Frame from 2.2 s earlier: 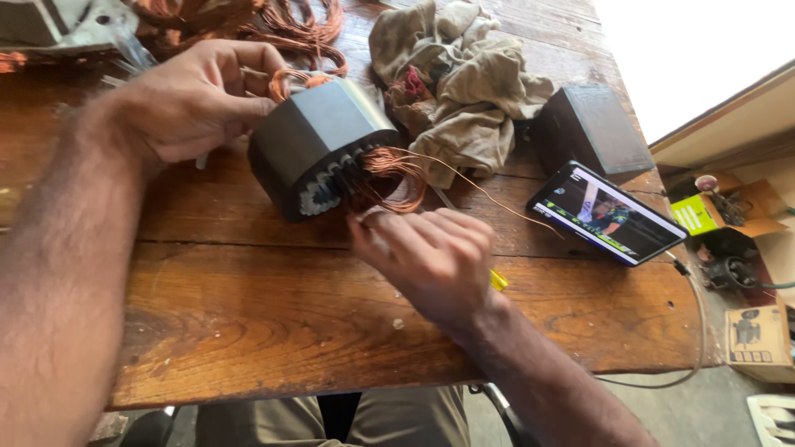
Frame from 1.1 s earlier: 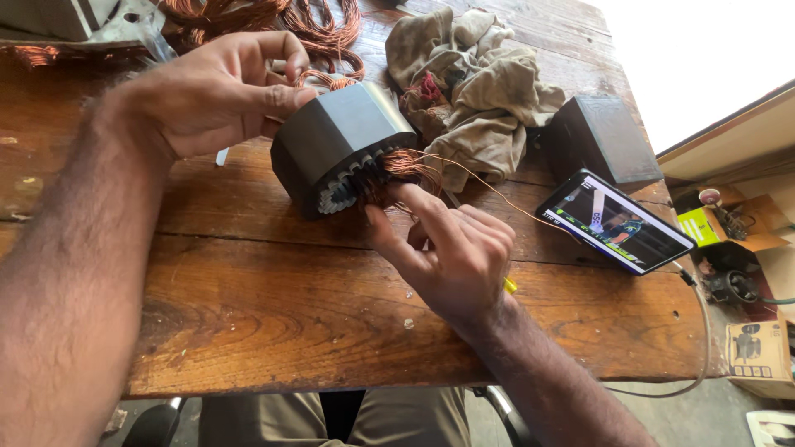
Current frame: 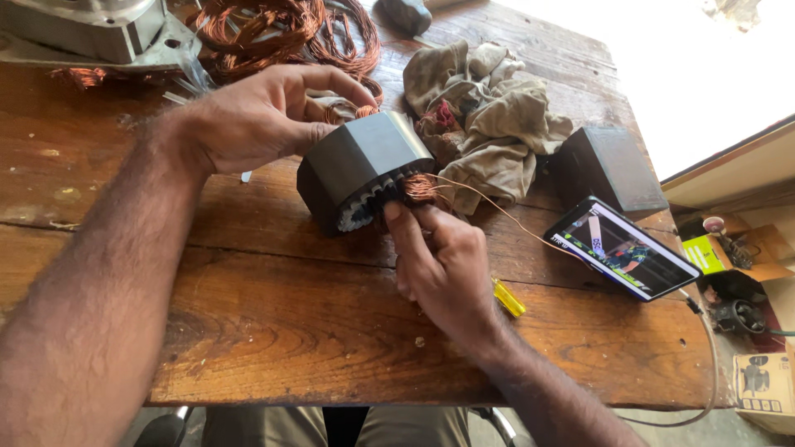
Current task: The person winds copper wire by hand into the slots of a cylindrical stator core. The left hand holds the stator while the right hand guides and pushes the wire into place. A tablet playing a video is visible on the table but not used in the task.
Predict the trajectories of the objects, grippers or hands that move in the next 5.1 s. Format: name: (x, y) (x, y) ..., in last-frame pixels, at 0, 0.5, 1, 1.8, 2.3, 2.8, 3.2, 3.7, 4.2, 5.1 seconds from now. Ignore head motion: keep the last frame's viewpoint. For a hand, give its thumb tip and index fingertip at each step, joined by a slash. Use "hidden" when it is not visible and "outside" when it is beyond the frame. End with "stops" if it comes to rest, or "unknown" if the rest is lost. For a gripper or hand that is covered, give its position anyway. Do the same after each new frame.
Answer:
left hand: (337, 140)/(371, 104) (345, 144)/(372, 93) (340, 140)/(380, 82) (348, 148)/(383, 86) (338, 153)/(381, 92) (330, 148)/(337, 117) (341, 176)/(342, 151) (347, 177)/(335, 168) (342, 180)/(337, 169) (341, 167)/(328, 156)
right hand: (398, 211)/(390, 236) (389, 228)/(401, 201) (388, 229)/(385, 187) (393, 227)/(410, 234) (397, 221)/(414, 242) (383, 267)/(400, 275) (388, 252)/(392, 238) (392, 233)/(402, 210) (387, 247)/(401, 227) (378, 245)/(388, 235)

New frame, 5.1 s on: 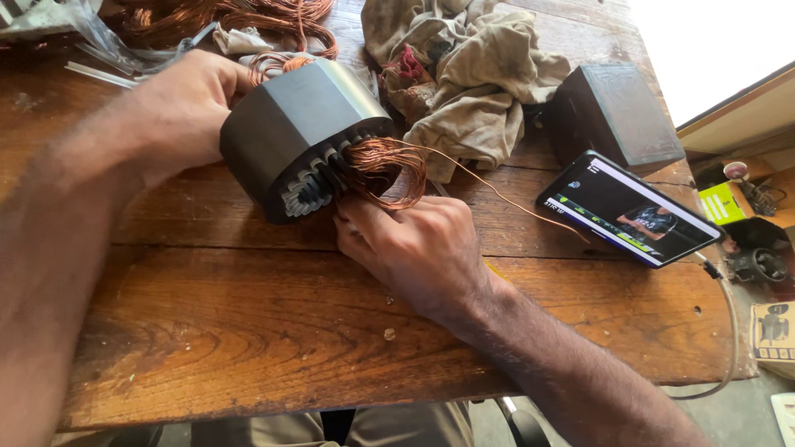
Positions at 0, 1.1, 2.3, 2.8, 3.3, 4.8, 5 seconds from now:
left hand: (292, 137)/(282, 125) (300, 140)/(281, 153) (308, 129)/(305, 119) (261, 89)/(271, 67) (290, 117)/(300, 97) (270, 91)/(283, 89) (270, 98)/(304, 80)
right hand: (341, 225)/(351, 213) (343, 226)/(357, 216) (334, 207)/(332, 184) (337, 208)/(340, 185) (345, 221)/(359, 200) (347, 223)/(375, 235) (350, 221)/(371, 225)

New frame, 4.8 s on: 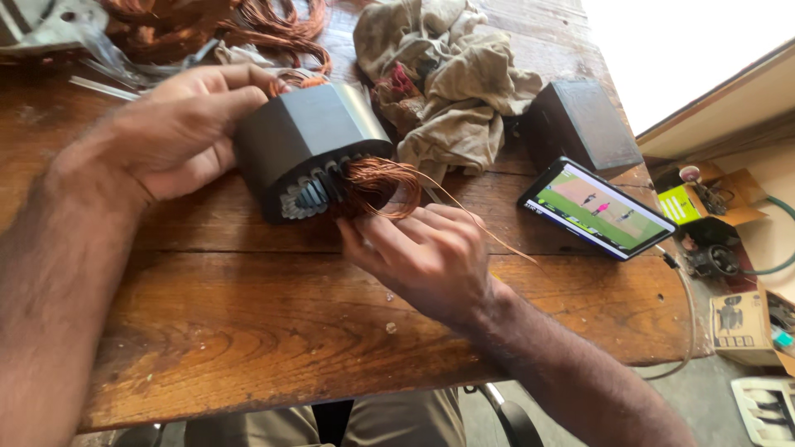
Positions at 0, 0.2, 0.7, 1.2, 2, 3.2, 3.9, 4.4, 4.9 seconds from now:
copper wire coil with loose end: (383, 185) (383, 185) (375, 186) (374, 186) (373, 185) (369, 182) (365, 178) stops
left hand: (271, 104)/(282, 102) (274, 112)/(303, 95) (263, 110)/(285, 73) (267, 142)/(291, 93) (264, 144)/(280, 110) (286, 150)/(303, 99) (292, 129)/(308, 104) (283, 138)/(290, 141) (273, 145)/(284, 137)
right hand: (347, 227)/(374, 236) (351, 224)/(371, 227) (350, 220)/(373, 240) (345, 224)/(376, 243) (343, 224)/(375, 239) (365, 229)/(344, 178) (346, 215)/(359, 228) (341, 218)/(356, 209) (345, 215)/(364, 222)

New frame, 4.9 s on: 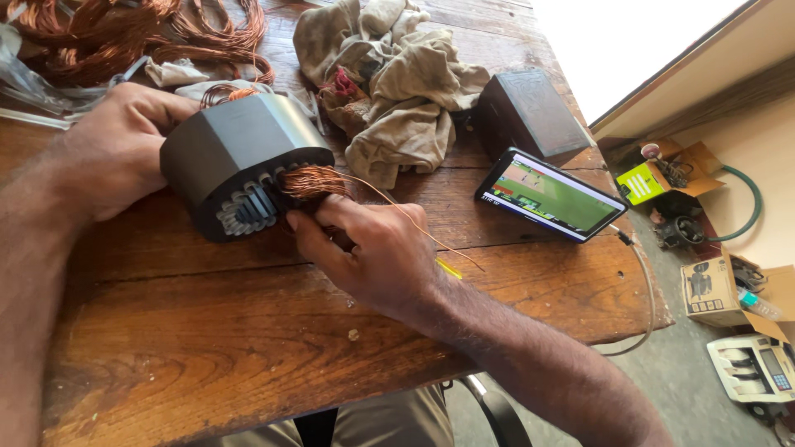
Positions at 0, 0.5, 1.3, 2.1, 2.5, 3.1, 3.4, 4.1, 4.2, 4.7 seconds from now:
left hand: (220, 160)/(233, 150) (226, 160)/(237, 154) (225, 161)/(237, 149) (222, 161)/(234, 157) (224, 161)/(233, 154) (230, 153)/(248, 139) (228, 161)/(250, 138) (236, 161)/(261, 111) (232, 167)/(269, 115) (228, 140)/(258, 123)
right hand: (296, 226)/(319, 230) (295, 228)/(315, 227) (293, 229)/(315, 226) (293, 229)/(312, 224) (294, 230)/(311, 226) (304, 224)/(318, 222) (306, 236)/(319, 216) (310, 232)/(272, 184) (303, 234)/(291, 201) (301, 230)/(315, 216)

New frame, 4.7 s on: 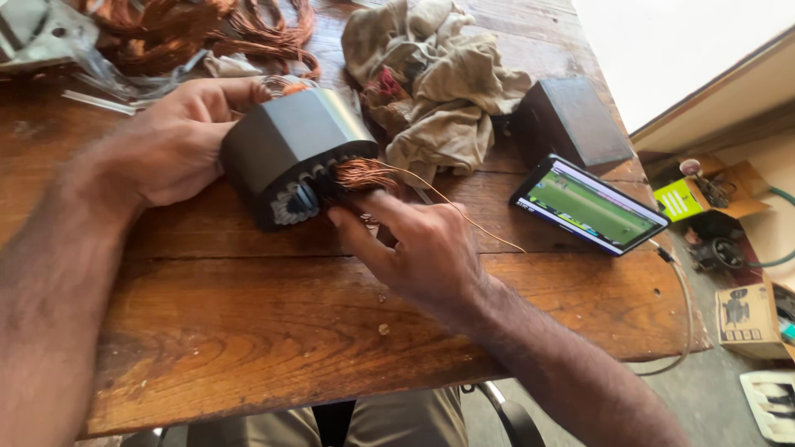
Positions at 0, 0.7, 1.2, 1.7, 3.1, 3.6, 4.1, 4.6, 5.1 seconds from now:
dark cylindrical stator core: (298, 156) (297, 158) (291, 160) (290, 161) (282, 155) (282, 156) (285, 154) (285, 158) (297, 156)
left hand: (277, 132)/(304, 117) (279, 144)/(295, 125) (278, 150)/(292, 143) (272, 140)/(288, 127) (281, 100)/(300, 69) (270, 84)/(286, 77) (259, 129)/(248, 93) (262, 165)/(267, 152) (279, 160)/(279, 137)
right hand: (339, 223)/(352, 210) (330, 223)/(339, 201) (319, 199)/(345, 210) (340, 204)/(363, 218) (318, 204)/(303, 170) (338, 186)/(309, 161) (350, 239)/(353, 220) (334, 246)/(360, 245) (337, 241)/(344, 220)

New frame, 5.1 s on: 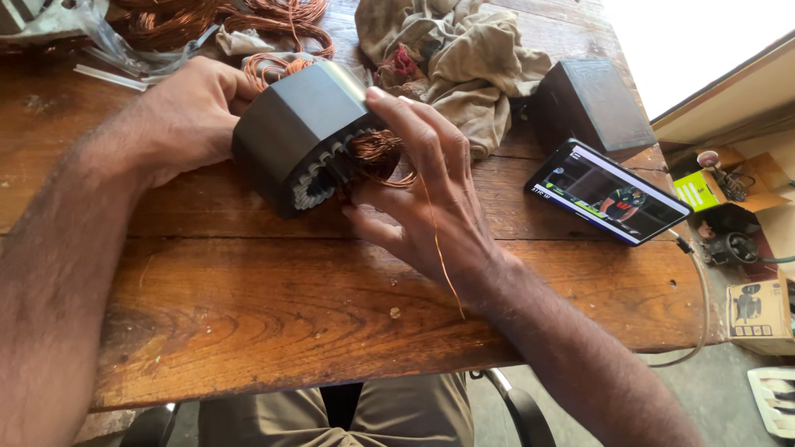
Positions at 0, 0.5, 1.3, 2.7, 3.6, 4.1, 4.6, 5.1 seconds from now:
dark cylindrical stator core: (309, 137) (314, 136) (321, 135) (319, 138) (314, 137) (315, 131) (290, 133) (307, 131)
left hand: (291, 140)/(291, 117) (295, 138)/(293, 116) (306, 124)/(306, 121) (307, 132)/(303, 133) (308, 132)/(300, 140) (292, 138)/(292, 136) (259, 115)/(252, 126) (278, 123)/(270, 136)
right hand: (348, 224)/(355, 202) (355, 220)/(362, 205) (362, 209)/(399, 91) (341, 220)/(394, 88) (344, 235)/(382, 96) (383, 177)/(404, 110) (385, 177)/(423, 116) (437, 171)/(441, 159)

